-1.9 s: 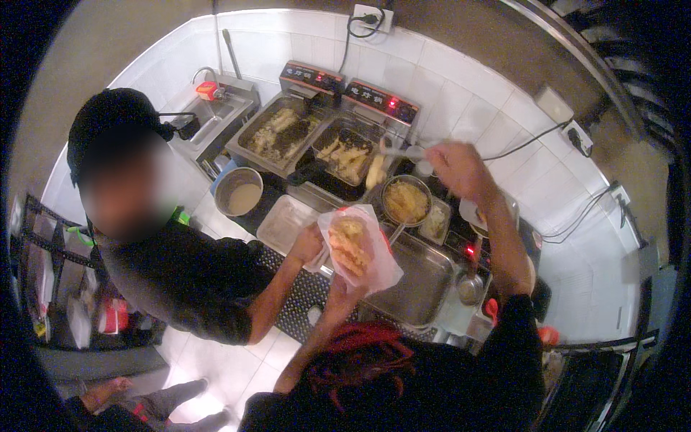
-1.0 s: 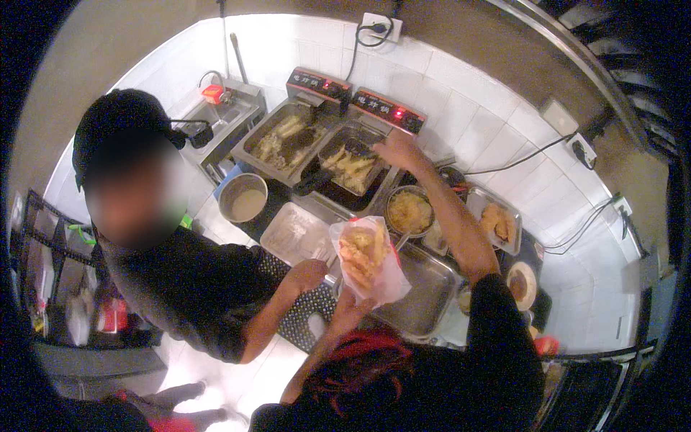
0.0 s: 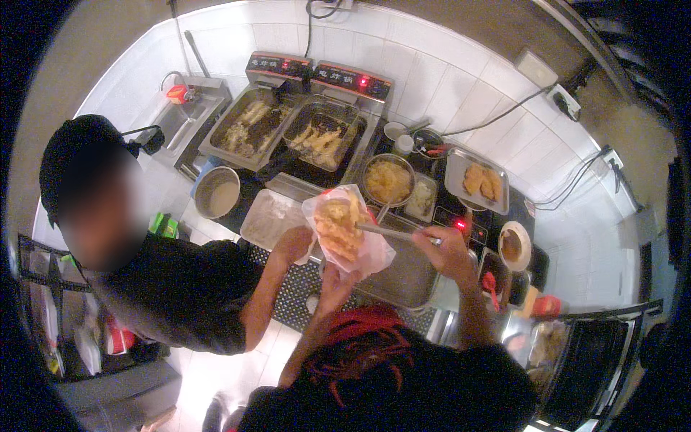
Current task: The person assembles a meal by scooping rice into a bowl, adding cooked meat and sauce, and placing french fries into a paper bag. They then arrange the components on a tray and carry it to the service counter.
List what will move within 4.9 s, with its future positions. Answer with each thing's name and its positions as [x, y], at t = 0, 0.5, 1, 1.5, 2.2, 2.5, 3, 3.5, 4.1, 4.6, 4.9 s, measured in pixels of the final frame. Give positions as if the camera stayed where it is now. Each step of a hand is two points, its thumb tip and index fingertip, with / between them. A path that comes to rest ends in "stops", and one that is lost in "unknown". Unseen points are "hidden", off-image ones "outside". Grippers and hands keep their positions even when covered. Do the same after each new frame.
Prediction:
red paper-lined basket of tempura: [344, 231] [345, 225] [343, 229] [346, 247] [344, 238] [349, 234] [353, 246] [349, 245] [353, 232] [353, 244] [363, 250]
long metal frying tongs: [397, 233] [393, 245] [406, 224] [338, 134] [413, 183] [407, 208] [344, 127] [363, 122] [422, 238] [338, 124] [326, 120]
tempura stick: [354, 211] [359, 201] [354, 206] [356, 226] [356, 220] hidden hidden hidden hidden hidden hidden
tempura stick: hidden hidden hidden [327, 151] [366, 208] [365, 215] [368, 230] [365, 226] [368, 216] [368, 226] [378, 234]
tempura stick: hidden hidden hidden hidden hidden [320, 143] [320, 143] [329, 130] [375, 224] [380, 239] [388, 246]
left hand: [361, 273]/[345, 248] [359, 268]/[347, 248] [355, 269]/[344, 247] [356, 287]/[343, 265] [349, 279]/[339, 256] [353, 275]/[342, 253] [358, 288]/[348, 269] [354, 285]/[344, 262] [358, 272]/[350, 249] [357, 287]/[351, 269] [364, 291]/[358, 278]
right hand: [416, 239]/[420, 235] [407, 261]/[411, 254] [423, 247]/[427, 240] [343, 123]/[359, 130] [443, 175]/[446, 174] [424, 208]/[425, 204] [352, 122]/[366, 125] [387, 121]/[393, 129] [439, 248]/[441, 243] [344, 121]/[358, 122] [325, 114]/[337, 112]

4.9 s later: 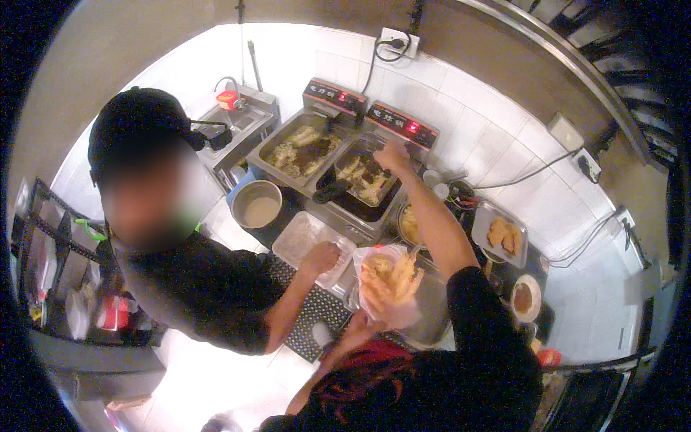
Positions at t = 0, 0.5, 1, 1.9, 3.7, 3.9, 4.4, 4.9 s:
red paper-lined basket of tempura: [389, 285] [381, 277] [383, 270] [370, 288] [408, 259] [410, 254] [414, 257] [415, 263]
long metal frying tongs: [375, 158] [412, 144] [445, 258] [405, 258] [460, 290] [448, 286] [449, 279] [460, 275]
tempura stick: [404, 272] [395, 262] hidden hidden hidden hidden hidden hidden
tempura stick: [412, 284] [405, 276] [406, 271] [391, 292] hidden hidden hidden hidden
tempura stick: [357, 173] [384, 149] [410, 252] [385, 282] hidden hidden hidden hidden
round tempura fritter: hidden hidden [425, 226] [425, 226] [443, 238] [433, 249] [432, 246] [422, 250]
left hand: [383, 323]/[379, 311] [378, 315]/[371, 295] [383, 304]/[377, 285] [366, 327]/[361, 309] [402, 291]/[400, 276] [405, 283]/[405, 269] [404, 287]/[403, 271] [404, 295]/[405, 278]
right hand: [374, 152]/[386, 152] [426, 144]/[433, 150] [460, 265]/[462, 262] [413, 259]/[422, 262] [467, 296]/[463, 290] [456, 307]/[456, 297] [455, 301]/[456, 290] [467, 289]/[466, 279]

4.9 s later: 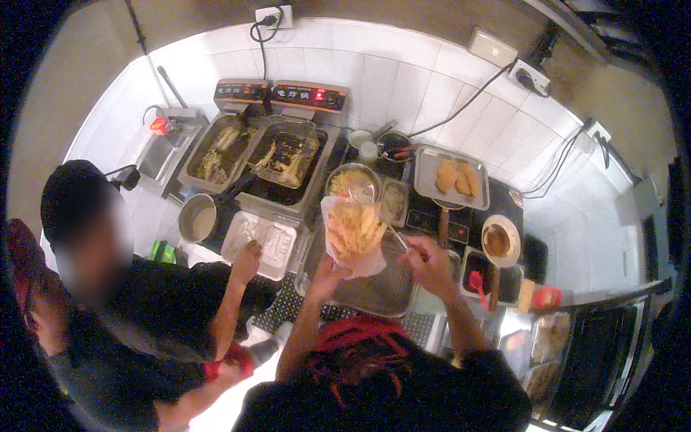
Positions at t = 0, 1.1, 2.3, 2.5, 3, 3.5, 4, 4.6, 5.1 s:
red paper-lined basket of tempura: [354, 233] [323, 356] outside hidden hidden hidden hidden hidden hidden
left hand: [350, 270]/[349, 251] [353, 392]/[335, 378] outside outside outside unknown
right hand: [408, 251]/[406, 240] [346, 239]/[347, 225] outside outside outside outside outside unknown

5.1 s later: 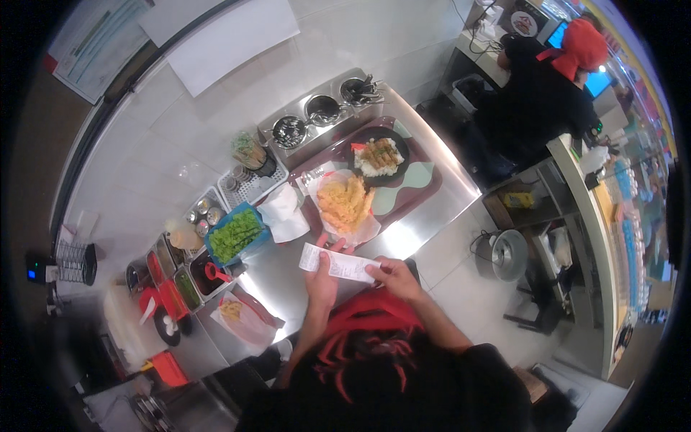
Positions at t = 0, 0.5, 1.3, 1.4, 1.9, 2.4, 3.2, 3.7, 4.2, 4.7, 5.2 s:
white paper order slip: [340, 265] [409, 191] stops
small clear sauce cup: hidden [244, 178] [236, 176] [227, 174] [297, 258] [341, 286] [342, 297] [337, 297] [345, 289] [343, 287] [349, 260]
small metal tongs: hidden hidden hidden hidden hidden hidden hidden [386, 191] [393, 196] [367, 192] [400, 196]
left hand: [325, 252]/[326, 236] [350, 232]/[350, 230] [244, 171]/[238, 169] [236, 173]/[229, 171] [308, 252]/[293, 246] [351, 279]/[335, 275] [352, 290]/[336, 285] [345, 292]/[330, 288] [353, 286]/[338, 282] [352, 284]/[339, 280] [370, 235]/[359, 228]
right hand: [368, 267]/[366, 273] [422, 182]/[427, 184] [448, 234]/[451, 230] [431, 227]/[433, 224] [387, 207]/[388, 208] [263, 237]/[261, 231] [250, 224]/[249, 218] [399, 193]/[397, 191] [404, 195]/[400, 191] [383, 188]/[379, 182] [415, 201]/[411, 191]

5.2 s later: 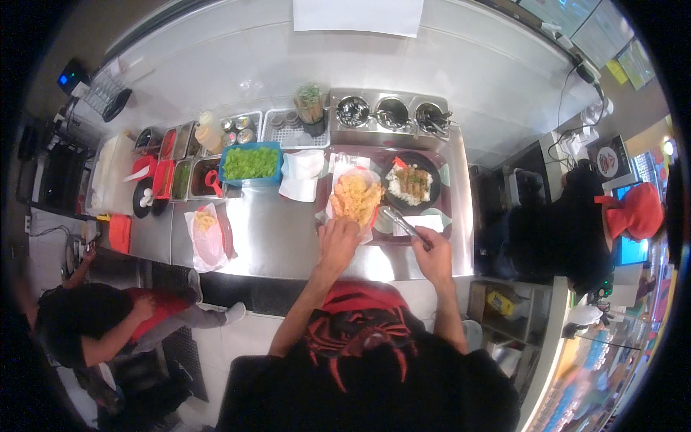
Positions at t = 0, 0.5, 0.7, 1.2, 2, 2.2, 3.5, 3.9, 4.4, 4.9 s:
small clear sauce cup: [328, 248] [348, 231] [348, 231] [348, 231] [350, 231] [348, 233] [352, 237] stops
small metal tongs: [406, 226] [325, 186] [268, 165] [265, 165] stops
left hand: [360, 241]/[356, 228] [320, 246]/[311, 237] [275, 272]/[268, 267] [240, 301]/[236, 300] [315, 222]/[310, 214] [301, 148]/[295, 144] [318, 167]/[311, 166] [308, 222]/[303, 223] [317, 237]/[311, 239] [319, 288]/[317, 293]
right hand: [416, 239]/[418, 229] [341, 197]/[341, 186] [284, 170]/[285, 159] [294, 119]/[298, 120] [353, 249]/[351, 242] [350, 251]/[349, 242] [442, 232]/[456, 234] [437, 233]/[441, 240] [436, 231]/[442, 239] [434, 233]/[435, 242]

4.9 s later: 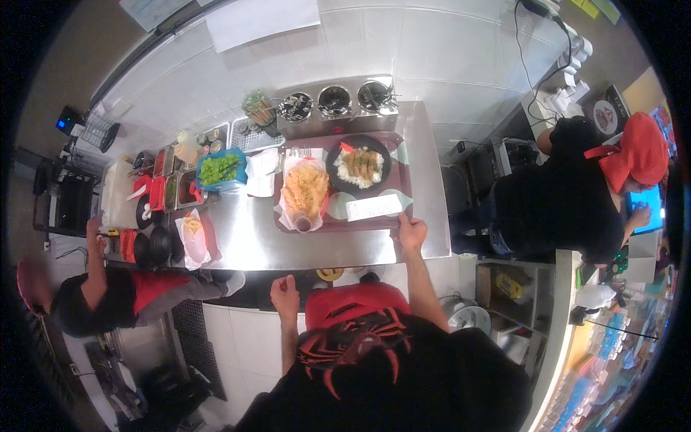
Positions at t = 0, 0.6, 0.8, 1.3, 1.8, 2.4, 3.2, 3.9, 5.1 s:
red paper-lined basket of tempura: [304, 194] [312, 204] [316, 218] [357, 305] outside outside outside outside outside
white paper order slip: [374, 207] [370, 249] [370, 268] [382, 359] outside outside outside outside outside
small clear sauce cup: [303, 224] [294, 233] [296, 244] [326, 326] outside outside outside outside outside
maroon patterned serving tray: [341, 183] [351, 212] [351, 225] [391, 320] outside outside outside outside outside
black bowl of rice and meat: [360, 165] [374, 204] [378, 227] [414, 336] outside outside outside outside outside
cutlery on a white napkin: [303, 154] [325, 167] [332, 178] [396, 268] outside outside outside outside outside
left hand: [289, 276]/[290, 281] [267, 296]/[268, 299] [253, 299]/[254, 301] [281, 295]/[280, 297] [357, 356]/[349, 348] [474, 399]/[472, 393] outside outside outside
right hand: [404, 215]/[407, 224] [392, 264]/[395, 250] [387, 281]/[392, 268] [385, 357]/[392, 351] outside outside outside outside outside

